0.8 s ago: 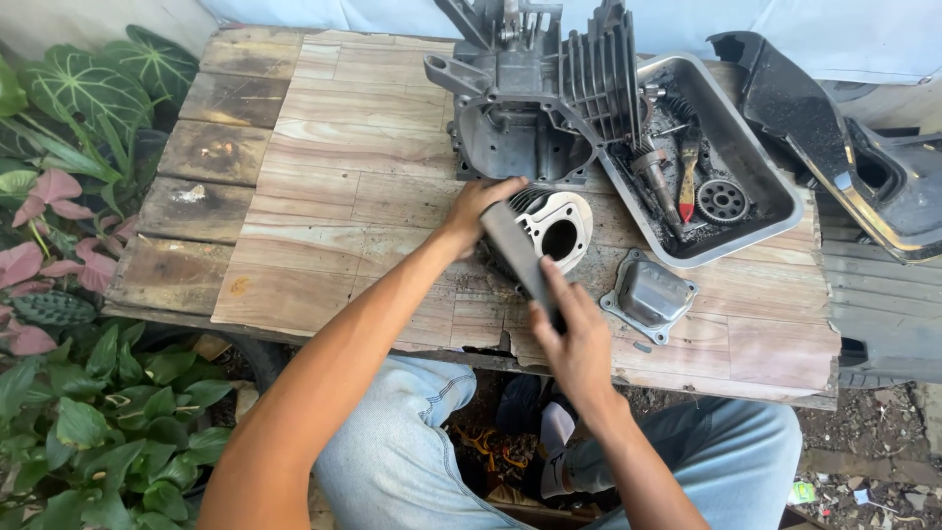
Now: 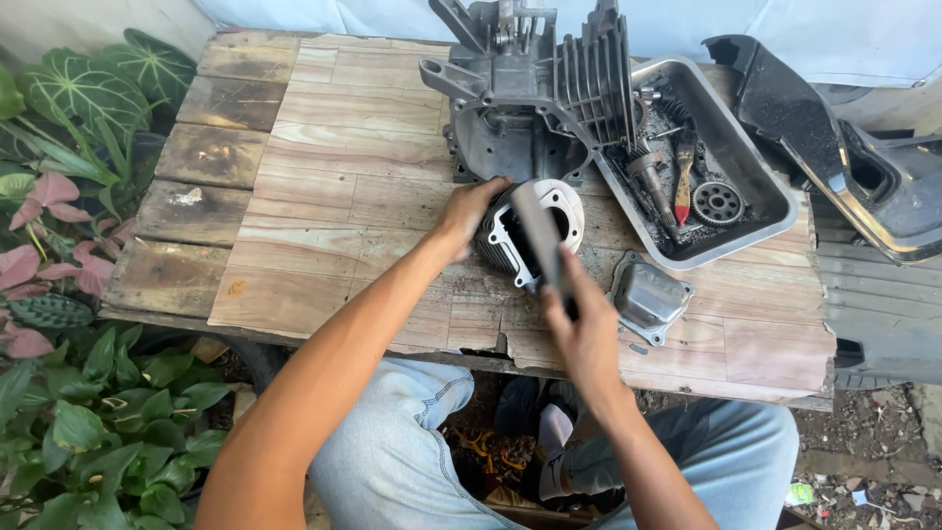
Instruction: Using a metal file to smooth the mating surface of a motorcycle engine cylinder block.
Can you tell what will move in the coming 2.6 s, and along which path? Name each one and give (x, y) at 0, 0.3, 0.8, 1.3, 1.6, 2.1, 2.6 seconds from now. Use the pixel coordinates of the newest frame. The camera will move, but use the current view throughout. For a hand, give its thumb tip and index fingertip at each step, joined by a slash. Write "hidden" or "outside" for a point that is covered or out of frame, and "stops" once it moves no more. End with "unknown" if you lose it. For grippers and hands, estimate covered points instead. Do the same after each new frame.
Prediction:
flat metal file: (543, 247) (540, 255) (567, 253) (592, 239) (581, 228) (581, 224) (569, 259)
right hand: (544, 286)/(561, 242) (542, 293)/(556, 250) (553, 297)/(583, 254) (575, 274)/(605, 246) (565, 263)/(596, 230) (571, 264)/(596, 227) (549, 294)/(578, 257)

